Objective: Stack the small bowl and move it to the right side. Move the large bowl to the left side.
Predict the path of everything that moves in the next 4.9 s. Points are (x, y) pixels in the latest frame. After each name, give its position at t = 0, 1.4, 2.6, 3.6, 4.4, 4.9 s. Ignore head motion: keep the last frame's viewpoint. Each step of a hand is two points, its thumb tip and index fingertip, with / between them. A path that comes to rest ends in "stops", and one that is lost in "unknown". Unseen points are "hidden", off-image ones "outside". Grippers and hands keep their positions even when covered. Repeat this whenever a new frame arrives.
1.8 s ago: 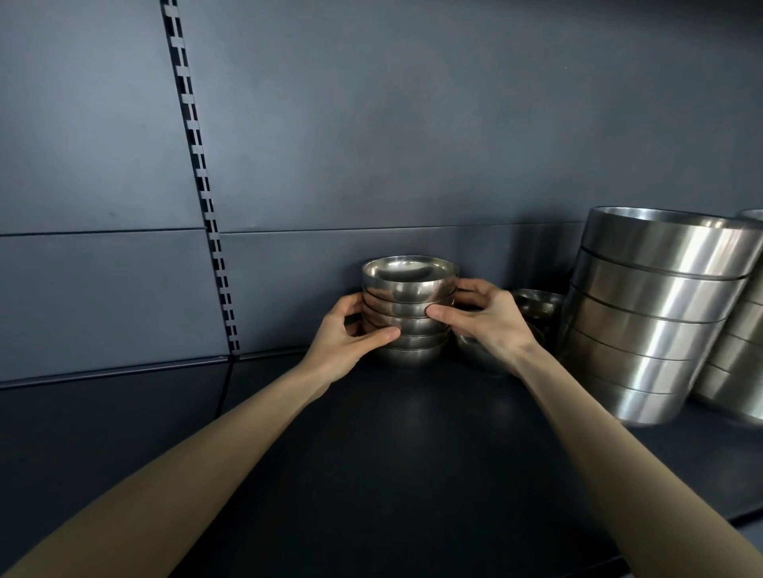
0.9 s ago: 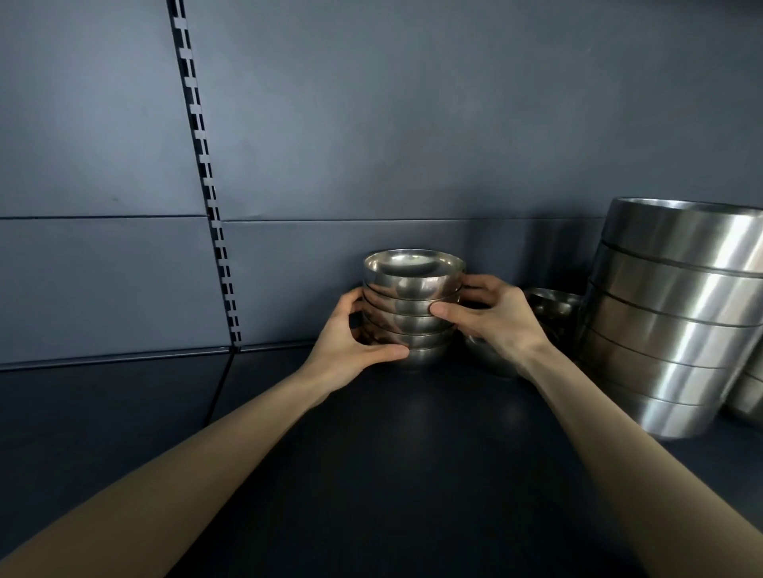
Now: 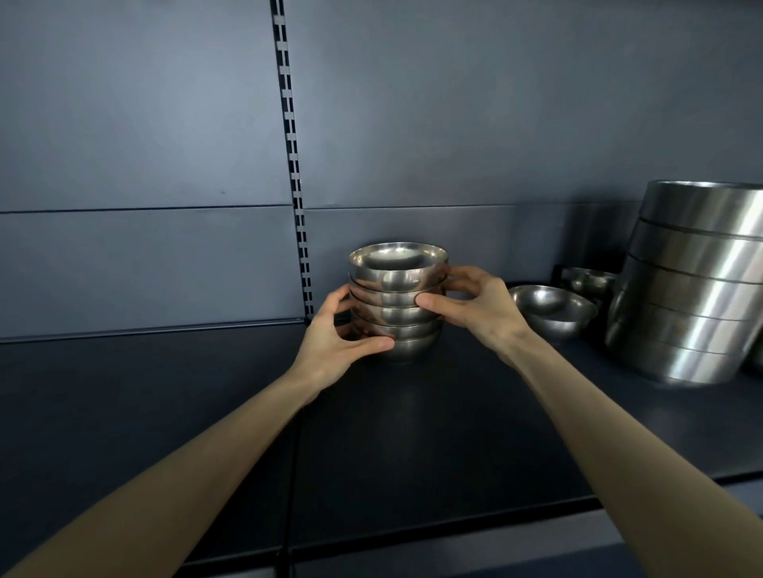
stack of small steel bowls: (398, 300) (395, 296) (366, 287) stops
left hand: (394, 343)/(358, 283) (388, 326)/(355, 279) (642, 374)/(602, 273) outside outside/(632, 250) outside/(649, 258)
right hand: (412, 297)/(433, 268) (411, 293)/(429, 269) (752, 354)/(737, 270) outside (745, 363)/outside (729, 367)/(743, 308)

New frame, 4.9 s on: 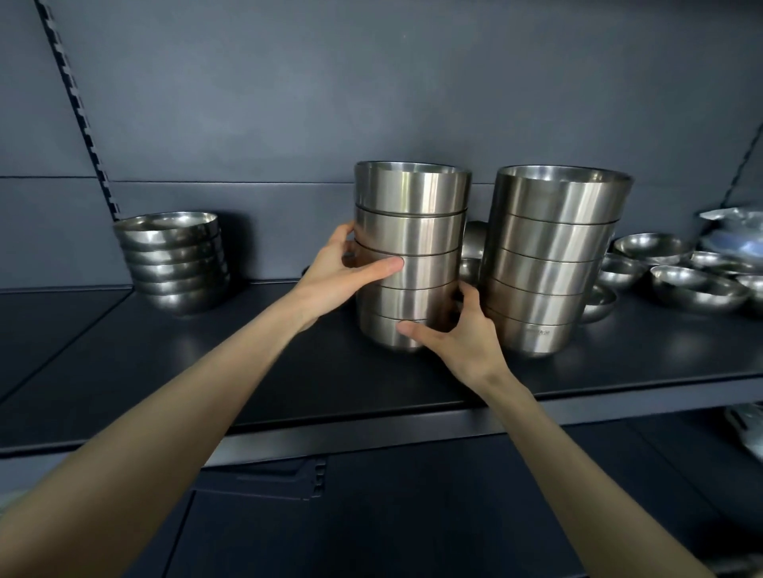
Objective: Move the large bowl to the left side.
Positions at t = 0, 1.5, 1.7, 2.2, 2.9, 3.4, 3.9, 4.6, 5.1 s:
stack of large steel bowls: (410, 254) (246, 245) (245, 244) (241, 241) (233, 242) stops
stack of large steel bowls: (551, 260) (551, 260) (551, 260) (551, 260) (551, 260) (551, 260) (551, 260) (533, 261) (521, 259)
left hand: (404, 264)/(370, 229) (222, 255)/(200, 228) (219, 251)/(200, 226) (216, 247)/(194, 226) (211, 252)/(198, 232) (234, 242)/(225, 205) (491, 367)/(465, 283) (555, 340)/(485, 256) (527, 334)/(477, 267)
right hand: (401, 323)/(459, 276) (235, 309)/(290, 265) (231, 308)/(286, 267) (230, 302)/(276, 263) (230, 308)/(277, 270) (333, 275)/(355, 238) (611, 362)/(602, 289) (583, 290)/(600, 236) (562, 292)/(570, 235)

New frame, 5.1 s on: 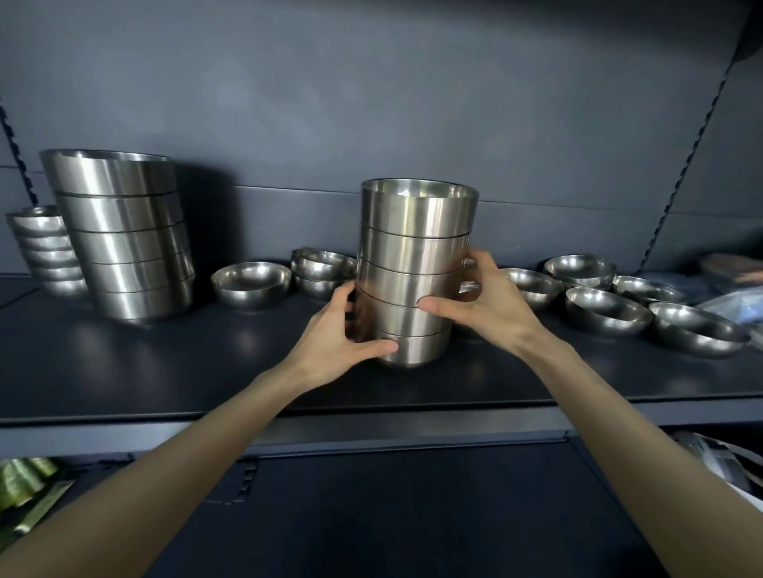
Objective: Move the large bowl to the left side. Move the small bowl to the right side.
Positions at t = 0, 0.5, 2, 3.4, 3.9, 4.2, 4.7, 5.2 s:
stack of small steel bowls: (48, 253) (48, 253) (48, 253) (48, 253) (48, 253) (42, 246) outside outside
stack of large steel bowls: (412, 272) (367, 265) (372, 262) stops
left hand: (395, 345)/(363, 277) (350, 337)/(320, 276) outside (1, 262)/(26, 229) (9, 255)/(72, 237) (15, 259)/(61, 241) outside/(16, 247) outside
right hand: (418, 305)/(451, 250) (371, 294)/(402, 242) (112, 354)/(146, 267) (2, 299)/(56, 262) (16, 289)/(92, 267) (9, 288)/(88, 269) outside/(45, 268) outside/(19, 277)

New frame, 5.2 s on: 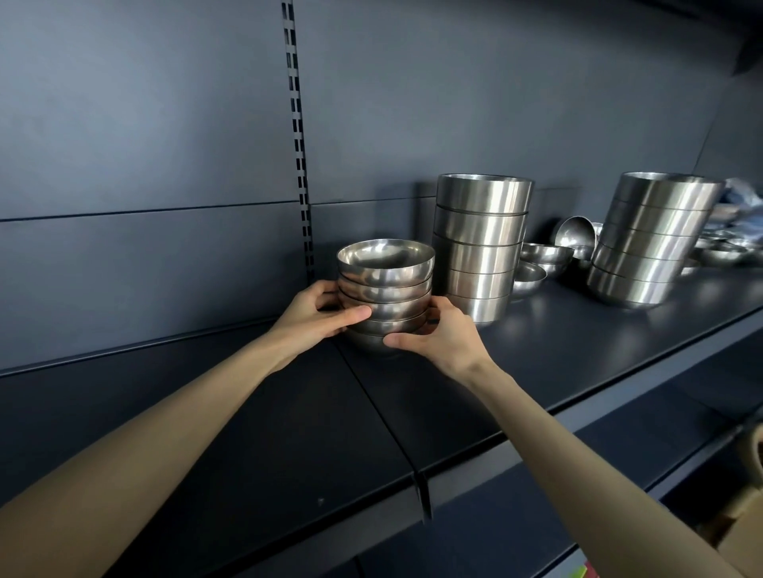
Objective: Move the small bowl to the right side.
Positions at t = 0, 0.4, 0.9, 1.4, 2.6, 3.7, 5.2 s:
stack of small steel bowls: (385, 294) (442, 310) (744, 354) outside (753, 214) (761, 226) (759, 227)
small steel bowl: (724, 255) (724, 255) (724, 255) (724, 255) (724, 255) (724, 255) (724, 271)
left hand: (370, 309)/(357, 286) (429, 327)/(406, 296) (740, 374)/(699, 339) outside outside/(724, 213) outside/(738, 228) outside/(738, 225)
right hand: (384, 340)/(413, 303) (444, 366)/(464, 326) (760, 428)/(732, 365) outside (752, 240)/(747, 225) outside/(748, 235) outside/(744, 235)

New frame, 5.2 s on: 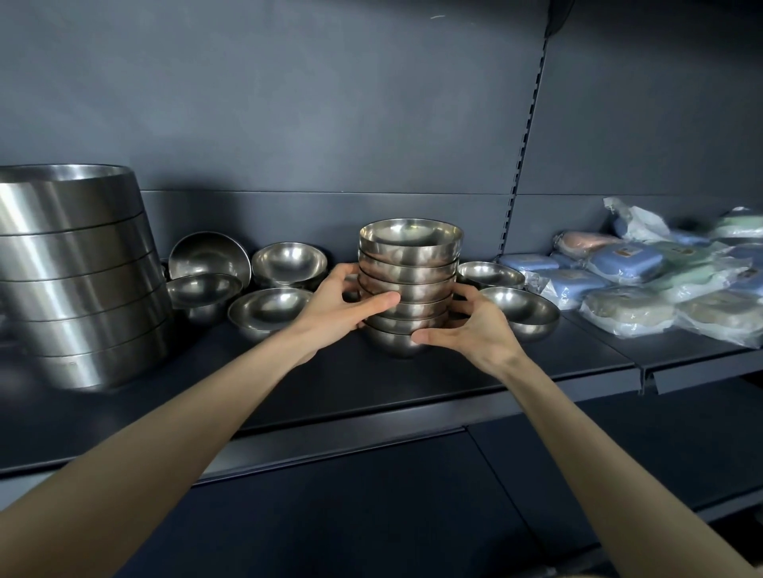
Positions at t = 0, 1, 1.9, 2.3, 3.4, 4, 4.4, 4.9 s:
stack of small steel bowls: (409, 275) (371, 225) (370, 236) (371, 235) (368, 234) (367, 230) (367, 230) (374, 227)
small steel bowl: (403, 340) (366, 276) (365, 282) (366, 283) (362, 276) stops
left hand: (396, 293)/(376, 269) (357, 230)/(342, 217) (358, 243)/(341, 230) (356, 247)/(340, 231) (356, 240)/(342, 232) (351, 236)/(338, 221) (350, 237)/(337, 229) (312, 219)/(297, 172)
right hand: (409, 338)/(439, 285) (369, 267)/(392, 236) (366, 276)/(388, 246) (364, 279)/(384, 251) (362, 272)/(385, 243) (359, 267)/(386, 237) (363, 272)/(388, 242) (380, 245)/(387, 208)

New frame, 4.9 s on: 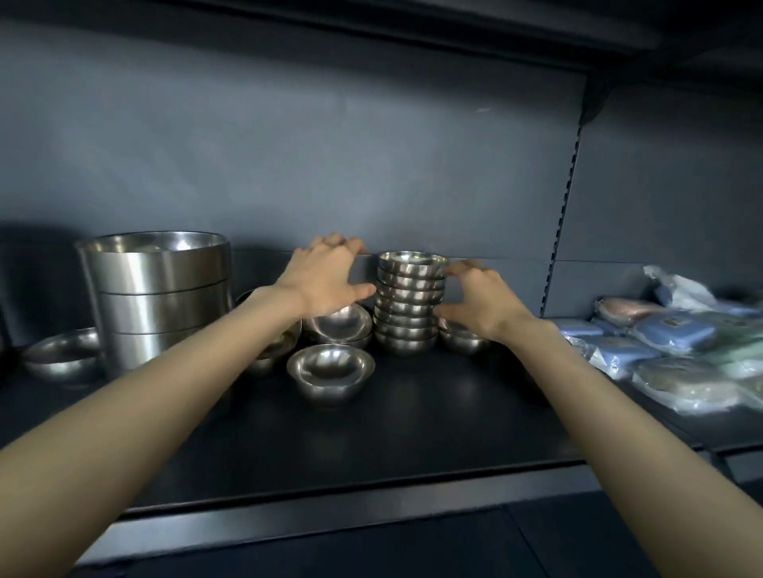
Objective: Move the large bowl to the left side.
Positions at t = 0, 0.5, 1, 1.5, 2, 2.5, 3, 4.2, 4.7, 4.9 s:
stack of large steel bowls: (161, 312) (161, 312) (161, 312) (176, 329) (164, 332) outside outside outside outside outside
left hand: (376, 284)/(363, 242) (180, 401)/(172, 296) (2, 447)/(11, 346) (114, 431)/(110, 346) (119, 426)/(109, 349) outside outside outside outside outside
right hand: (436, 309)/(442, 275) (300, 377)/(314, 300) (149, 397)/(197, 326) (135, 382)/(215, 315) (132, 380)/(190, 328) outside outside outside outside outside

